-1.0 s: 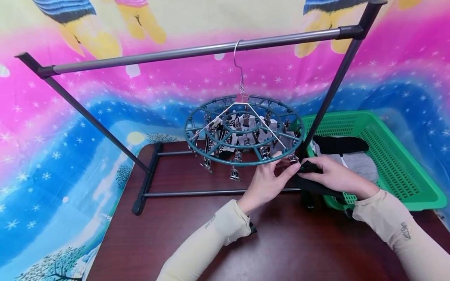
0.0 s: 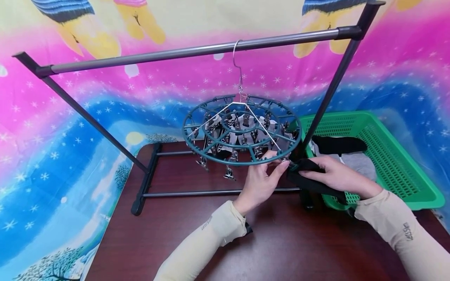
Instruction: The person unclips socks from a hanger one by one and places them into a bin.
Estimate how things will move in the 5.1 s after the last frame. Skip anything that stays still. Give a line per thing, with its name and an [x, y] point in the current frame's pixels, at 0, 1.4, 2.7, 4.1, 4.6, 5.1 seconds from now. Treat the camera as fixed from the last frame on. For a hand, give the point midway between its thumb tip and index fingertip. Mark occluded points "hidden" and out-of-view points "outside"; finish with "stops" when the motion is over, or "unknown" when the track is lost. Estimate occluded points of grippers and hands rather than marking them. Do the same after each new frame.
black sock: [313, 179] [328, 165] [337, 161] [345, 164] stops
left hand: [291, 162] [284, 161] stops
right hand: [302, 175] [319, 165] [337, 157] [361, 159] stops

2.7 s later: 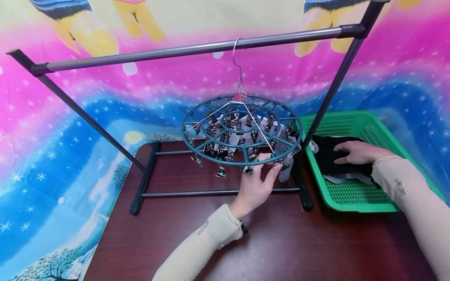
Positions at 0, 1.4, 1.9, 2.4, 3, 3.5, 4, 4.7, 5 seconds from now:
black sock: [341, 163] [348, 167] [348, 168] [348, 167] [358, 167] stops
gray sock: [285, 170] [285, 170] [285, 170] [285, 170] [285, 170] [285, 170] [269, 187] [252, 201] [259, 190]
left hand: [284, 163] [283, 162] [283, 162] [282, 163] [271, 166] [249, 167] [230, 164] [225, 164] [232, 170]
right hand: [338, 157] [362, 159] [361, 160] [362, 159] [343, 150] [306, 169] [281, 177] [262, 204] [261, 191]

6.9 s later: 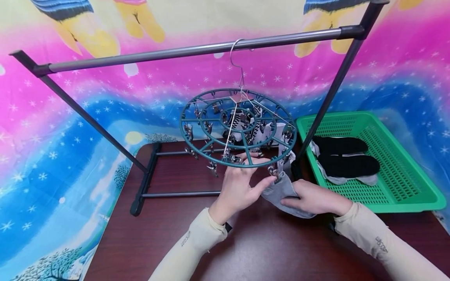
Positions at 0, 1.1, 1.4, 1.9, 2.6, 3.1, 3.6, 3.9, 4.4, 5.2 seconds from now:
gray sock: [284, 195] [285, 196] [284, 196] [288, 196] [337, 176] [340, 146] [327, 141] [329, 148] [327, 154] [328, 157]
left hand: [276, 170] [283, 171] [282, 171] [275, 168] [270, 165] [269, 165] [266, 165] stops
right hand: [282, 202] [282, 203] [282, 201] [294, 210] [335, 175] [340, 142] [330, 132] [331, 141] [336, 149] [330, 159]

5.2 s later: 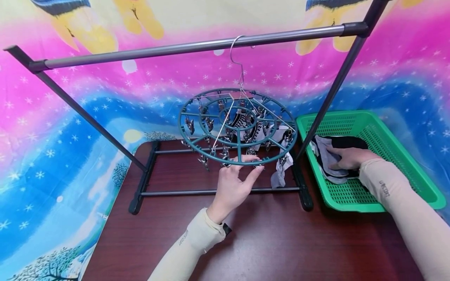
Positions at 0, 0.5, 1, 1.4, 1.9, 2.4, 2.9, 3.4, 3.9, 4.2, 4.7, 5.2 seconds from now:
gray sock: [279, 176] [279, 176] [279, 176] [269, 190] [284, 189] [301, 187] [303, 188] [305, 189] [307, 188] [307, 189] [316, 191] [352, 149]
left hand: [264, 163] [262, 164] [248, 163] [246, 166] [252, 172] [273, 195] [289, 167] [291, 168] [282, 169] [281, 169] [276, 169] [277, 170]
right hand: [330, 158] [325, 144] [285, 167] [272, 180] [286, 187] [298, 188] [299, 193] [299, 192] [306, 192] [308, 192] [318, 189] [350, 148]

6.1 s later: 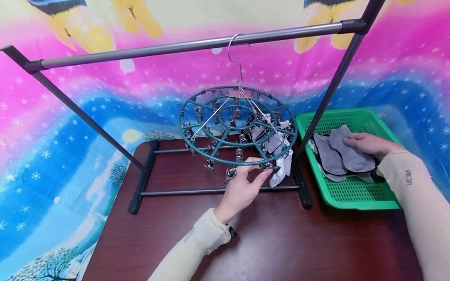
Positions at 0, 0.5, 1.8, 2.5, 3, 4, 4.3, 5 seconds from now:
gray sock: [350, 150] [353, 155] hidden [357, 158] stops
white sock: [281, 169] [281, 169] [281, 169] [281, 169] [281, 169] [249, 194] [255, 206] [261, 209]
left hand: [275, 168] [274, 168] [272, 168] [253, 169] [236, 163] [220, 168] [225, 172] [250, 190]

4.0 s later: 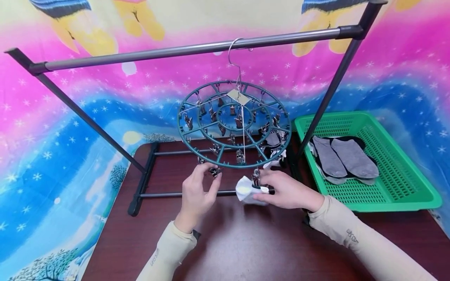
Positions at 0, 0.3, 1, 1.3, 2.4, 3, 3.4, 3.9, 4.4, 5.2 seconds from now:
white sock: [250, 192] [256, 204] [261, 207] [261, 205] [272, 200] [273, 201] [282, 202] [307, 183] [334, 159] [344, 150]
left hand: [220, 170] [225, 173] [250, 191] [259, 179] [256, 175] [254, 176] [250, 175] [246, 173] stops
right hand: [260, 197] [264, 200] [264, 203] [264, 204] [274, 201] [275, 201] [279, 202] [304, 181] [330, 154] [339, 140]

